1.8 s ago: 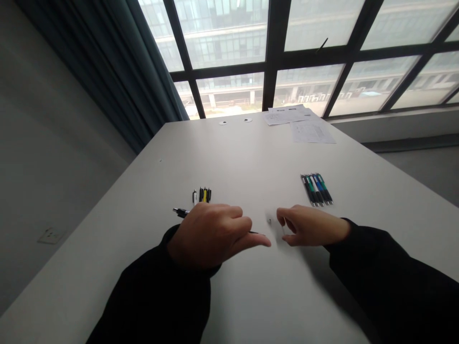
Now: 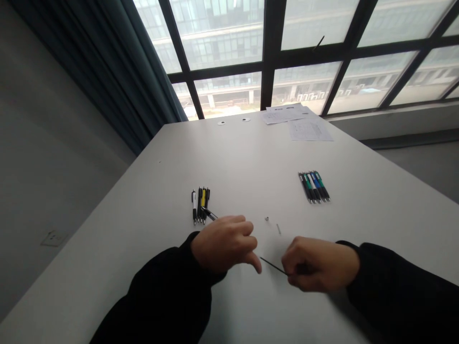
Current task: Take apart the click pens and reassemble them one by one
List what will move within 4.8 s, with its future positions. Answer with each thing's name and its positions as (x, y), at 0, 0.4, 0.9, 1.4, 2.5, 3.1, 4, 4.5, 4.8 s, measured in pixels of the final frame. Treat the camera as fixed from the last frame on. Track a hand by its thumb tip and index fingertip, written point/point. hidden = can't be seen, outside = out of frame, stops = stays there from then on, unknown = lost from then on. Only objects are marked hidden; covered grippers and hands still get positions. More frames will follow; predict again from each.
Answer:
black click pen: (221, 226) (251, 233) (252, 230) (256, 229) (257, 232) (257, 232) (244, 231) (272, 245) (267, 247)
thin ink refill: (271, 264) (298, 228) (294, 229) (293, 229) (297, 233) (297, 232) (302, 246) (343, 190) (347, 202)
left hand: (264, 273)/(243, 252) (262, 252)/(266, 261) (257, 250)/(263, 252) (263, 263)/(266, 249) (251, 235)/(257, 235) (250, 236)/(257, 237) (249, 233)/(252, 231) (278, 246)/(285, 248) (274, 252)/(284, 254)
right hand: (296, 282)/(309, 284) (303, 240)/(315, 250) (299, 243)/(314, 255) (298, 241)/(311, 252) (305, 229)/(322, 239) (303, 232)/(314, 239) (312, 247)/(309, 251) (344, 187)/(345, 179) (355, 194)/(358, 186)

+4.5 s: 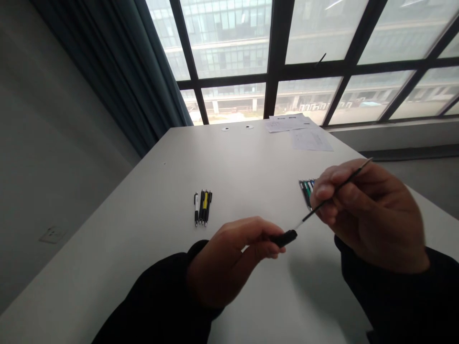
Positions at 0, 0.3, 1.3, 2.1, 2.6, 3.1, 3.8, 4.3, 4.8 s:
black click pen: (273, 242) (268, 244) (261, 234) (254, 218) (254, 223) (261, 233) (257, 228) (257, 231) (250, 229)
thin ink refill: (334, 193) (337, 202) (281, 220) (268, 206) (268, 212) (279, 225) (272, 217) (275, 219) (279, 220)
small pen spring: hidden hidden hidden (280, 235) (275, 229) (288, 220) (272, 217) (276, 219) (280, 220)
silver pen tip cone: (267, 224) (267, 224) (267, 224) (267, 224) (267, 224) hidden hidden hidden (291, 214)
left hand: (279, 243)/(285, 246) (274, 249)/(283, 252) (270, 239)/(270, 236) (259, 221)/(263, 217) (258, 226)/(267, 223) (265, 235)/(277, 237) (261, 231)/(272, 231) (268, 235)/(269, 231) (262, 233)/(263, 225)
right hand: (336, 190)/(337, 184) (344, 196)/(346, 189) (281, 217)/(286, 227) (281, 234)/(284, 232) (280, 237)/(283, 239) (293, 223)/(293, 218) (279, 210)/(270, 204) (272, 222)/(269, 222) (287, 224)/(286, 212)

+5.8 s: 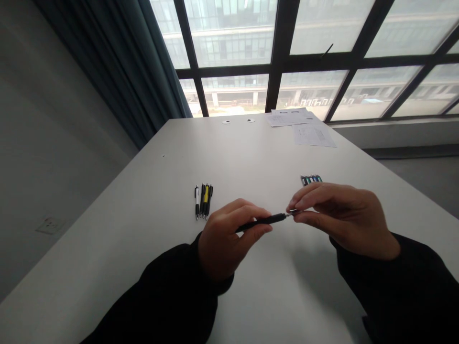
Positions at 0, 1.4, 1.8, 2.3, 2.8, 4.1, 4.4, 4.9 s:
black click pen: (258, 223) (263, 222) (263, 222) (265, 221) (263, 219) (253, 233) (250, 218) (293, 188)
silver pen tip cone: (293, 212) (288, 218) (287, 218) (285, 218) (282, 220) hidden hidden hidden
left hand: (269, 227)/(271, 218) (270, 229)/(273, 221) (267, 228)/(273, 222) (264, 224)/(271, 219) (262, 223)/(266, 219) (254, 240)/(246, 183) (256, 226)/(238, 172) (260, 221)/(254, 210)
right hand: (297, 222)/(297, 212) (286, 225)/(291, 225) (287, 227)/(290, 227) (285, 223)/(288, 227) (278, 224)/(290, 234) (251, 266)/(245, 285) (250, 249)/(259, 262) (297, 204)/(300, 212)

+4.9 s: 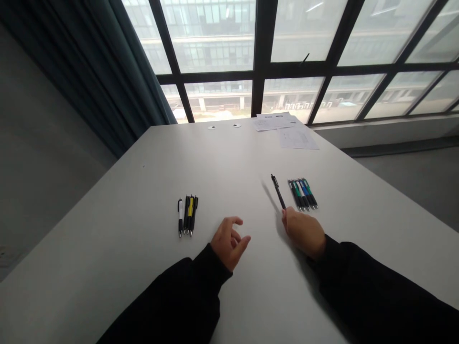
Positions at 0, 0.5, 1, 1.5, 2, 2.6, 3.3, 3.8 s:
black click pen: (279, 194) (290, 189) stops
black click pen: (194, 216) (194, 216) (194, 216) (194, 216) (194, 216) (194, 207) (198, 210) (250, 236)
left hand: (246, 236)/(240, 224) (246, 236)/(245, 233) (246, 238)/(247, 234) (246, 238)/(247, 234) (246, 239)/(246, 237) (197, 214)/(193, 217) (198, 214)/(195, 215) (238, 242)/(244, 240)
right hand: (283, 213)/(288, 220) (292, 208)/(297, 216) (293, 207)/(299, 217) (293, 207)/(298, 216) (293, 208)/(299, 217) (278, 215)/(288, 226) (271, 221)/(283, 230) (268, 235)/(261, 219)

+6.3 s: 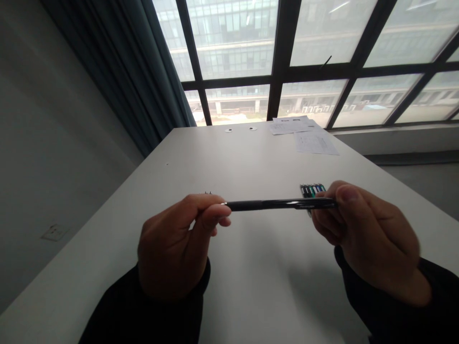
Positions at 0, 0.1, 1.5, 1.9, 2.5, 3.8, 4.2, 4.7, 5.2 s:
black click pen: (276, 204) (278, 203) (266, 228) (265, 224) (261, 229) (257, 232) (258, 237) (255, 234) (248, 229)
silver pen tip cone: (224, 205) (226, 203) hidden (280, 222) hidden (267, 231) (278, 235) (269, 232) (272, 231)
left hand: (223, 203)/(227, 212) (225, 203)/(228, 206) (270, 230)/(271, 225) (265, 228)/(265, 224) (266, 231)/(253, 239) (257, 234)/(249, 245) (260, 240)/(249, 249) (260, 236)/(245, 247) (252, 228)/(239, 241)

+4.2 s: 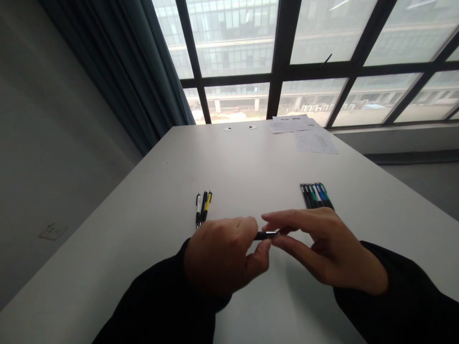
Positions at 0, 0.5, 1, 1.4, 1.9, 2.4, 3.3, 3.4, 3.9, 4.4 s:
black click pen: (257, 236) (254, 232) (247, 228) (249, 222) (255, 232) (207, 234) (211, 238) stops
silver pen tip cone: (277, 234) (267, 230) stops
small pen spring: hidden hidden hidden hidden (262, 230) (279, 215) (283, 235) (283, 235) (283, 234) hidden
thin ink refill: hidden hidden hidden (258, 219) (259, 219) (261, 219) (265, 227) stops
left hand: (259, 238)/(248, 247) (258, 235)/(244, 245) (251, 227)/(238, 239) (255, 224)/(245, 227) (260, 235)/(249, 236) (246, 226)/(240, 237) (250, 231)/(243, 242) stops
right hand: (279, 243)/(263, 221) (277, 238)/(268, 235) (272, 231)/(273, 235) (273, 231)/(270, 234) (266, 236)/(264, 233) (286, 221)/(292, 222) (286, 240)/(291, 245) (285, 241)/(289, 245) (283, 236)/(285, 238) (285, 243)/(275, 227)

